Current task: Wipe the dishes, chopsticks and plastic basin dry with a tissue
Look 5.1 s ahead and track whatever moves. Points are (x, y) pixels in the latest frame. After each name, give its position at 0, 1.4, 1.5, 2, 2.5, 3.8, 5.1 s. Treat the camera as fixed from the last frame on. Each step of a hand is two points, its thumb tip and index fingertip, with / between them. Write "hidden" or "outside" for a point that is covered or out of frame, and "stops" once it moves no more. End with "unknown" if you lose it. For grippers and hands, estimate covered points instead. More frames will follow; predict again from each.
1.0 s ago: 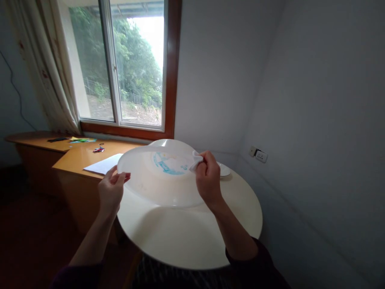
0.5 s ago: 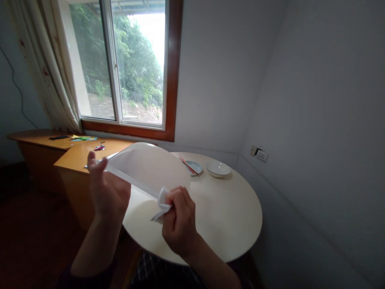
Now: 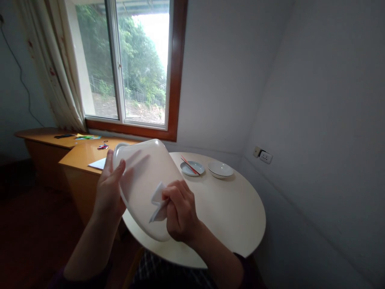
translucent white plastic basin: (149, 186) (159, 189) (155, 191) (142, 183) (133, 167) (156, 195) (149, 192)
white tissue: (158, 202) (173, 137) (178, 140) (178, 159) (179, 179) hidden hidden
left hand: (127, 160)/(112, 149) (137, 183)/(130, 160) (128, 184)/(121, 161) (104, 174)/(105, 162) (126, 170)/(111, 156) (118, 187)/(126, 178) (104, 189)/(116, 176)
right hand: (170, 200)/(164, 207) (167, 139)/(173, 147) (175, 143)/(178, 146) unknown

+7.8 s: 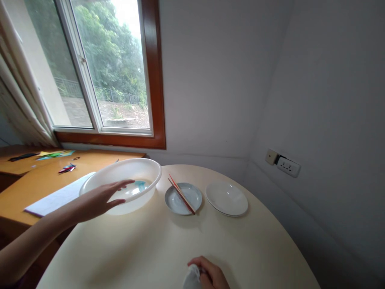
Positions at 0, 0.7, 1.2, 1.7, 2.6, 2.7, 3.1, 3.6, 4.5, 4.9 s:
white tissue: hidden (170, 241) (163, 242) (167, 239) (148, 239) stops
pair of red chopsticks: (182, 195) (182, 195) (182, 195) (182, 195) (173, 187) (173, 187) (174, 186) (185, 207) (235, 245) (238, 247)
left hand: (125, 201)/(134, 185) (174, 233)/(171, 237) (168, 231)/(160, 235) (165, 229)/(165, 229) (156, 223)/(152, 225) (156, 223)/(152, 225) (156, 224)/(153, 225) (154, 227)/(153, 226) stops

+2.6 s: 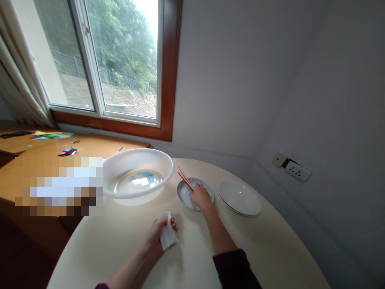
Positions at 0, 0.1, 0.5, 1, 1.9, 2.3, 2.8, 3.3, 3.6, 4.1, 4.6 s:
white tissue: (168, 234) (169, 232) (169, 232) (168, 233) (168, 234) (168, 233) (168, 233) (168, 233) (175, 232) (179, 236) (200, 182)
pair of red chopsticks: (188, 182) (187, 182) (188, 181) (210, 206) (254, 244) (256, 246) (258, 250) (257, 248) (260, 251) stops
left hand: (175, 218)/(172, 220) (175, 218)/(172, 220) (174, 219)/(173, 220) (173, 221)/(173, 221) (172, 223)/(172, 221) (172, 223)/(172, 221) (172, 222)/(172, 221) (173, 222)/(173, 221) (178, 223)/(179, 220) (182, 223)/(183, 223) (176, 218)/(173, 218)
right hand: (193, 193)/(194, 188) (192, 192)/(192, 189) (195, 190)/(191, 187) (221, 217)/(214, 210) (268, 259)/(251, 242) (258, 250)/(249, 234) (262, 253)/(259, 250) (258, 251)/(257, 252) (232, 248)/(234, 234) (184, 230)/(186, 229) (197, 192)/(196, 190)

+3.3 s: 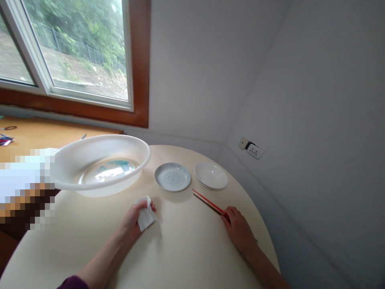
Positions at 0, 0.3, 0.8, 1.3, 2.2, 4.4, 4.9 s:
white tissue: (146, 215) (153, 213) (157, 215) (177, 165) (168, 187) (163, 212) (142, 227)
blue-grey patterned plate: (173, 177) (173, 177) (173, 177) (173, 177) (171, 184) (152, 213) (153, 208)
left hand: (151, 205)/(151, 203) (156, 205)/(157, 202) (160, 204)/(161, 204) (153, 201)/(151, 201) (144, 193)/(152, 193) (145, 202)/(153, 196) unknown
right hand: (224, 215)/(223, 215) (204, 217)/(206, 205) (162, 209)/(163, 209) (174, 174)/(173, 173) (169, 199)/(164, 199) (163, 217)/(163, 222) (147, 251)/(138, 237)

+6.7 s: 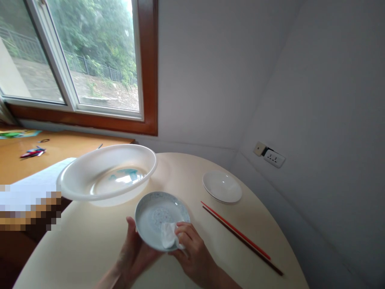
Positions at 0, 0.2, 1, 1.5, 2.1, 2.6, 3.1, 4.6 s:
white tissue: (170, 234) (169, 234) (172, 228) (179, 228) (177, 230) (178, 235) (172, 237) (199, 221)
blue-grey patterned plate: (162, 221) (163, 221) (167, 215) (166, 220) (166, 220) (161, 228) (159, 225) (162, 231)
left hand: (130, 214)/(165, 211) (144, 215)/(163, 213) (159, 230)/(163, 211) (149, 226)/(156, 212) (150, 231)/(154, 221) (145, 225)/(153, 218) (144, 216)/(153, 212) (150, 223)/(156, 219)
right hand: (171, 250)/(173, 244) (168, 251)/(174, 246) (170, 241)/(177, 241) (175, 253)/(185, 238) (175, 249)/(182, 240) (174, 263)/(186, 244) (170, 258)/(178, 246) (192, 232)/(191, 216)

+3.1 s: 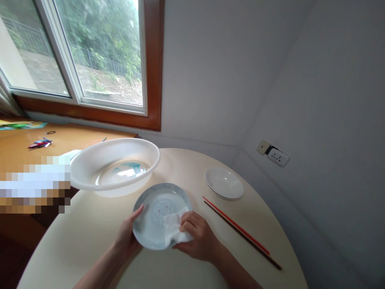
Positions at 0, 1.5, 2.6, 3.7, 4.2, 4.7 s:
white tissue: (175, 227) (202, 214) (199, 207) hidden hidden hidden
blue-grey patterned plate: (162, 216) (165, 222) (168, 229) (163, 234) (163, 239) (160, 224)
left hand: (148, 207)/(156, 204) (154, 214)/(159, 210) (161, 213)/(159, 209) (153, 205)/(151, 205) (152, 206)/(152, 204) (146, 202)/(146, 206)
right hand: (172, 246)/(181, 236) (194, 224)/(194, 209) (195, 225)/(191, 208) unknown

